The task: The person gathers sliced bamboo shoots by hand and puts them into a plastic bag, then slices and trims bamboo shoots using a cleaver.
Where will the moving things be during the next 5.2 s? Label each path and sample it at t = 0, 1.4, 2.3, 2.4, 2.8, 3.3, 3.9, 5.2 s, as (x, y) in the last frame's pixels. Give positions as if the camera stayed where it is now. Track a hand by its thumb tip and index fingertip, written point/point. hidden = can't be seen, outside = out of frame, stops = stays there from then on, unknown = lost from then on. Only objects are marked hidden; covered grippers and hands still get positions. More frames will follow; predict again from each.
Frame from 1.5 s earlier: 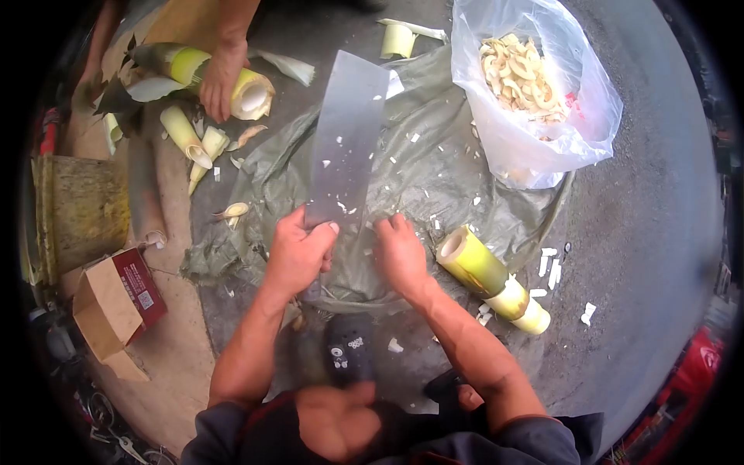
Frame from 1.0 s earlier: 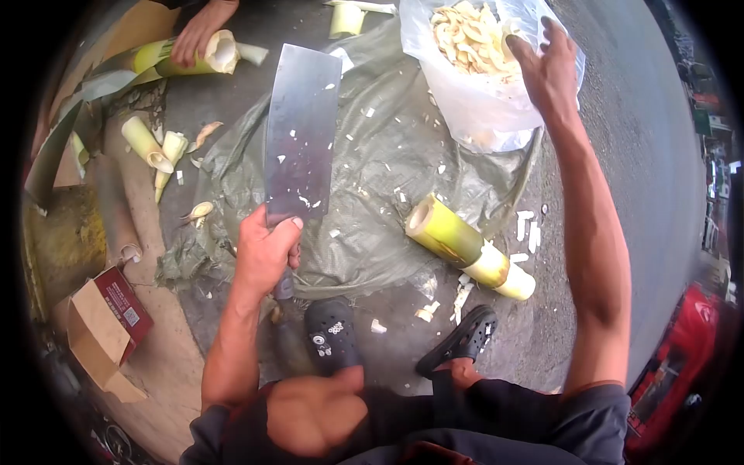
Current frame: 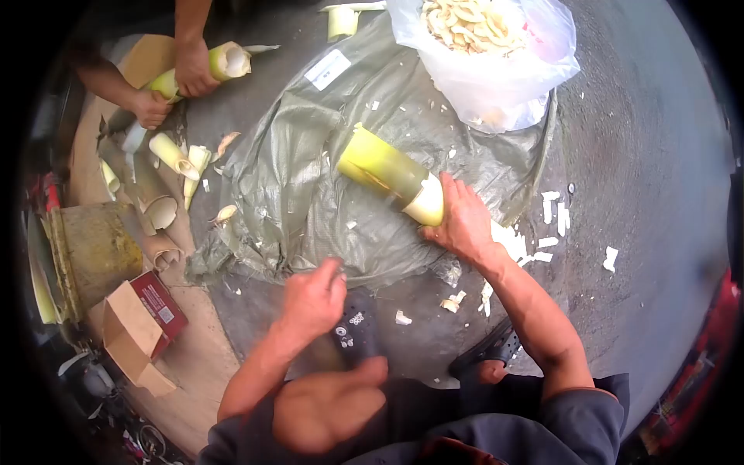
steel cleaver: hidden (420, 207) (430, 190) (428, 191) (441, 162) (420, 181) hidden (345, 185)
thick green bamboo shoot section: (395, 178) (387, 171) (382, 170) (383, 170) (381, 168) (375, 175) (407, 131) (402, 156)
slender pale bamboo shoot section: hidden hidden hidden hidden hidden hidden (506, 212) (499, 185)
left hand: (340, 276)/(337, 266) (376, 270)/(367, 263) (389, 256)/(376, 249) (393, 255)/(379, 247) (413, 207)/(401, 202) (390, 236)/(384, 230) (382, 257)/(378, 255) (343, 245)/(346, 243)
right hand: (430, 230)/(444, 176) (425, 231)/(444, 185) (422, 229)/(442, 186) (422, 233)/(441, 190) (429, 218)/(439, 192) (421, 239)/(437, 193) (480, 203)/(503, 163) (416, 190)/(403, 135)

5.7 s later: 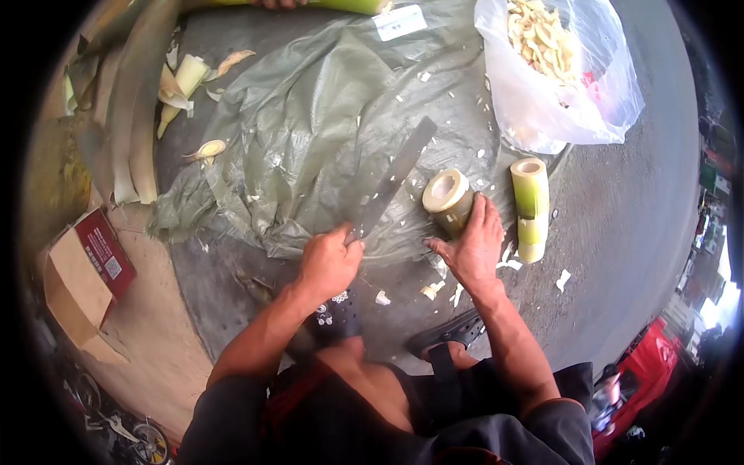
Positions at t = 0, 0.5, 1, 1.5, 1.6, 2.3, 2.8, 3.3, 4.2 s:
steel cleaver: (393, 180) (415, 247) (423, 240) (418, 250) (420, 248) (432, 221) (424, 238) (457, 201) (432, 223)
thick green bamboo shoot section: (451, 201) (426, 217) (425, 214) (422, 218) (422, 217) (424, 222) (422, 219) (425, 228) (438, 219)
left hand: (358, 242)/(354, 236) (342, 285)/(346, 267) (353, 281)/(353, 271) (344, 294)/(346, 284) (348, 293)/(348, 283) (369, 270)/(370, 259) (352, 287)/(352, 279) (399, 247)/(398, 237) (369, 269)/(370, 260)
right hand: (444, 234)/(478, 191) (425, 247)/(447, 204) (422, 246)/(446, 204) (420, 244)/(447, 205) (421, 243)/(448, 204) (419, 249)/(443, 210) (419, 246)/(437, 217) (416, 249)/(445, 213) (426, 243)/(452, 203)

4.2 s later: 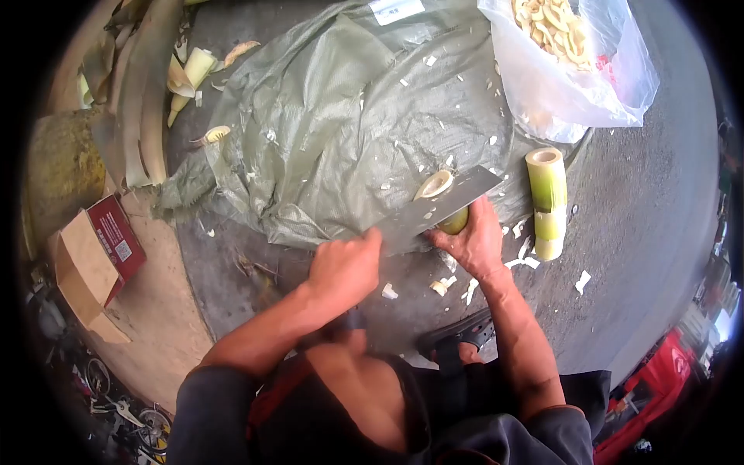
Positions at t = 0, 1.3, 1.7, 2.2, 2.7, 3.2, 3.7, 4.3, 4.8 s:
steel cleaver: (437, 209) (428, 206) (424, 235) (473, 194) (460, 187) (452, 191) (412, 182) (409, 244) (473, 191)
thick green bamboo shoot section: (446, 207) (430, 224) (425, 215) (433, 226) (430, 227) (426, 228) (444, 216) (430, 217) (441, 220)
left hand: (369, 257)/(370, 247) (356, 254)/(355, 245) (350, 281)/(349, 271) (400, 239)/(401, 230) (398, 238)/(398, 226) (386, 241)/(386, 226) (359, 238)/(358, 225) (343, 289)/(339, 280) (403, 241)/(402, 229)
right hand: (432, 232)/(460, 190) (423, 249)/(448, 206) (426, 250)/(444, 206) (425, 247)/(446, 214) (420, 248)/(451, 204) (417, 253)/(448, 209) (439, 252)/(472, 198) (425, 242)/(450, 199) (423, 240)/(450, 202)

